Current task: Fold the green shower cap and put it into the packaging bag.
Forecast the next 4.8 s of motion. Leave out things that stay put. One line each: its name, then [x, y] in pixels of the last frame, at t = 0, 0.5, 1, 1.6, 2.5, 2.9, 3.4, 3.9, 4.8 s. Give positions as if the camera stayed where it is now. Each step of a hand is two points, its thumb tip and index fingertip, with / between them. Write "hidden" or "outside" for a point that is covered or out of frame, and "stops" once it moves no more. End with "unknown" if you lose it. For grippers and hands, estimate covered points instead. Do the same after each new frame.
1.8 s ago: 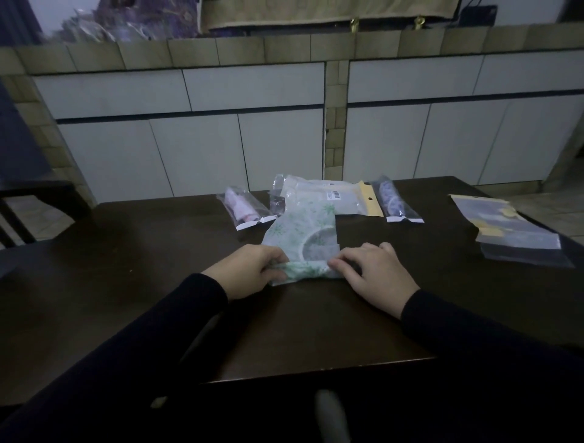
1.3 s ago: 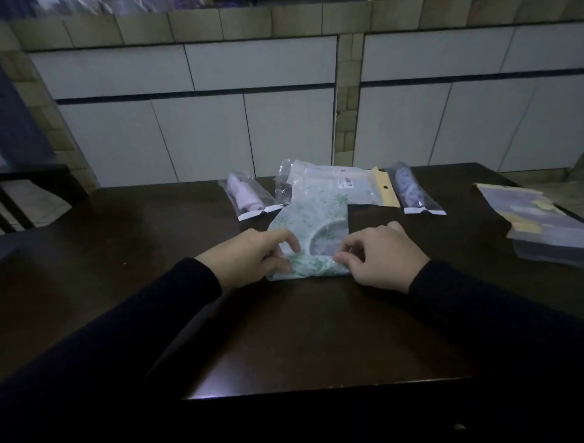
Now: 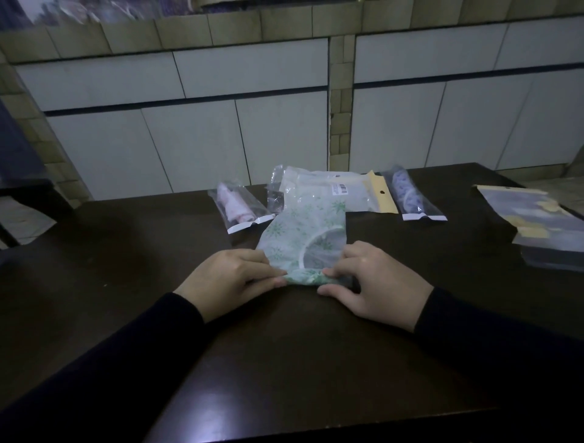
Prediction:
left hand: [286, 279]/[287, 273] [277, 258]/[273, 251] [289, 255]/[286, 255] [294, 266]/[294, 263] [288, 255]/[288, 251] [281, 261]/[296, 256] [293, 267]/[293, 261] [284, 258]/[283, 264] [300, 268]/[299, 250]
right hand: [316, 288]/[324, 277] [326, 251]/[333, 264] [326, 264]/[323, 263] [320, 265]/[320, 254] [323, 251]/[341, 271] [332, 272]/[314, 264] [310, 262]/[305, 243] [314, 258]/[317, 263] [312, 263]/[307, 240]

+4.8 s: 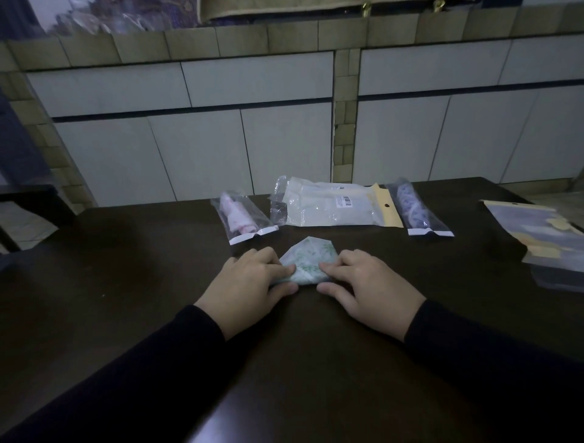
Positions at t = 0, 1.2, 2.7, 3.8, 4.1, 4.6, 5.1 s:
green floral shower cap: [308, 262] [298, 280] [305, 269] [332, 260] [415, 251] [459, 245] [410, 220]
yellow-flowered bag for green cap: [544, 237] [544, 237] [544, 237] [544, 237] [544, 237] [515, 226] [418, 201]
left hand: [303, 283]/[302, 263] [287, 267]/[284, 268] [295, 255]/[305, 254] [323, 267]/[321, 264] [410, 264]/[407, 256] [448, 263]/[449, 255] [399, 242]/[401, 223]
right hand: [316, 278]/[310, 254] [309, 266]/[312, 263] [312, 253]/[315, 252] [340, 265]/[339, 241] [477, 249]/[476, 232] [524, 241]/[527, 238] [469, 214]/[455, 216]

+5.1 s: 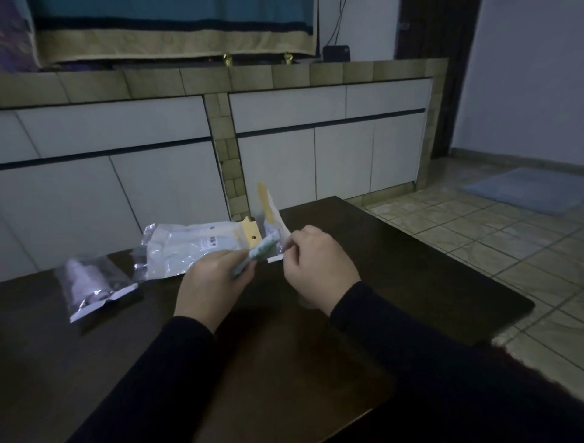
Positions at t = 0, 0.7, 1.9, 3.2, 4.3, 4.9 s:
green floral shower cap: [255, 252] [188, 256] [182, 322] [209, 311] hidden hidden
yellow-flowered bag for green cap: [276, 228] [298, 284] [311, 293] [301, 289] [216, 313] [198, 308]
left hand: [250, 275]/[248, 257] [186, 264]/[188, 248] [196, 303]/[206, 304] [201, 305]/[197, 306] [133, 344]/[143, 309] [162, 323]/[159, 317]
right hand: [286, 241]/[283, 243] [249, 305]/[259, 297] [249, 278]/[245, 271] [244, 293]/[233, 271] [183, 346]/[170, 322] [177, 331]/[202, 338]

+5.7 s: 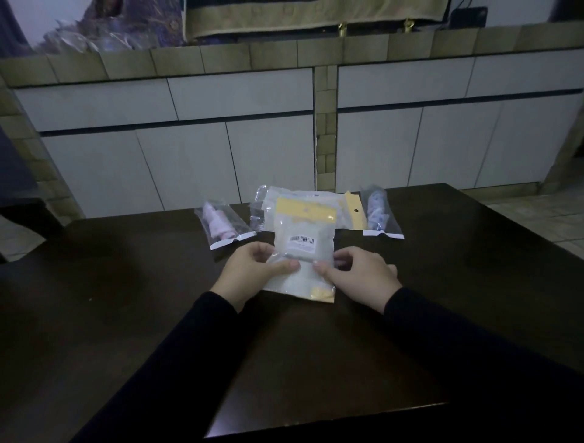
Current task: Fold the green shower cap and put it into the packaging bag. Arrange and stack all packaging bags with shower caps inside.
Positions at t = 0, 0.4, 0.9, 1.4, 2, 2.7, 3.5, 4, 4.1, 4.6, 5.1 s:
green floral shower cap: hidden hidden hidden [291, 269] [261, 255] stops
yellow-flowered bag for green cap: [302, 251] [291, 233] [299, 207] [294, 268] [268, 268] stops
yellow-flowered bag with light blue cap: [315, 201] [315, 201] [315, 201] [315, 201] [315, 201] [300, 203] [313, 217] [314, 220] [316, 221] [309, 228] [311, 232]
left hand: [302, 266]/[284, 258] [289, 248]/[293, 242] [288, 223]/[297, 216] [286, 260]/[274, 248] [270, 220]/[262, 220] [263, 195]/[265, 192] [285, 191]/[259, 183] [294, 201]/[294, 196] [297, 203]/[299, 200] [281, 196]/[282, 193] [269, 197]/[290, 199]
right hand: [311, 261]/[330, 255] [307, 241]/[305, 241] [294, 226]/[297, 215] [310, 268]/[320, 272] [306, 210]/[309, 218] [293, 187]/[291, 186] [294, 180]/[290, 186] [289, 180]/[285, 183] [291, 181]/[286, 183] [296, 187]/[298, 181] [303, 201]/[308, 193]

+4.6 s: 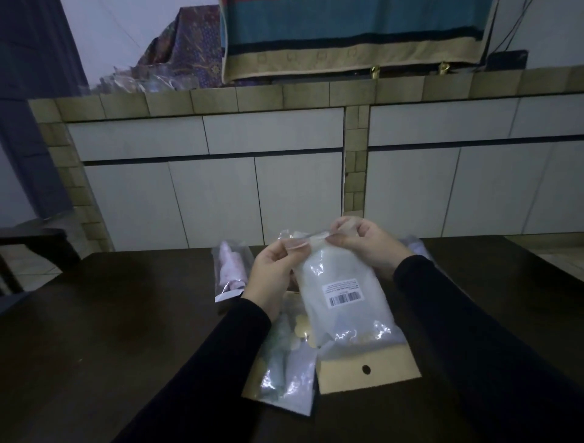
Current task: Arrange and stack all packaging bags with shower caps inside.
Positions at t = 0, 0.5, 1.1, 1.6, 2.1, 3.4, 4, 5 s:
yellow-flowered bag with light blue cap: [348, 306] [349, 310] [358, 309] [363, 258] [372, 288] [310, 333] stops
yellow-flowered bag with dark blue cap: hidden hidden hidden hidden [328, 252] [318, 251] [332, 247] [353, 272]
left hand: [309, 249]/[310, 246] [295, 252]/[320, 255] [333, 275]/[318, 240] [330, 249]/[330, 224] [325, 295]/[321, 258] [285, 249]/[269, 258] [291, 235]/[289, 237] [317, 221]/[317, 218]
right hand: [327, 239]/[330, 232] [335, 256]/[341, 247] [344, 270]/[332, 234] [400, 207]/[385, 207] [384, 284]/[385, 280] [320, 241]/[326, 243] [323, 232]/[327, 223] [329, 219]/[327, 214]

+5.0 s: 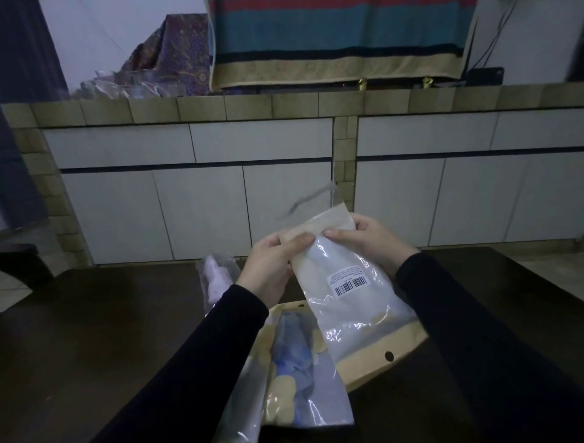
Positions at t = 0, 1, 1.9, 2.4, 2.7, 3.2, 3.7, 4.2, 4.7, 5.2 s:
yellow-flowered bag with light blue cap: [304, 367] [304, 367] [304, 367] [307, 376] [307, 377] [297, 368] [318, 378] [306, 321] stops
yellow-flowered bag with dark blue cap: [351, 292] [346, 295] [333, 235] [368, 289] [382, 317] [378, 345] [372, 358] [381, 360] stops
narrow clear bag with purple patterned cap: [427, 292] [427, 292] [427, 292] [427, 292] [427, 292] [427, 292] [427, 292] [427, 292] [444, 292] [467, 292]
left hand: [312, 238]/[312, 234] [316, 260]/[312, 249] [316, 243]/[324, 229] [349, 339]/[307, 287] [327, 318]/[308, 305] [314, 308]/[304, 309] [345, 306]/[317, 294] [406, 262]/[394, 263] [409, 254]/[402, 255] [410, 234]/[402, 234]
right hand: [324, 235]/[322, 230] [337, 227]/[337, 231] [375, 196]/[337, 241] [375, 275]/[383, 276] [388, 313]/[405, 289] [383, 338]/[397, 323] [366, 326]/[383, 320] [433, 258]/[436, 275] [414, 235]/[408, 253] [414, 228]/[407, 223]

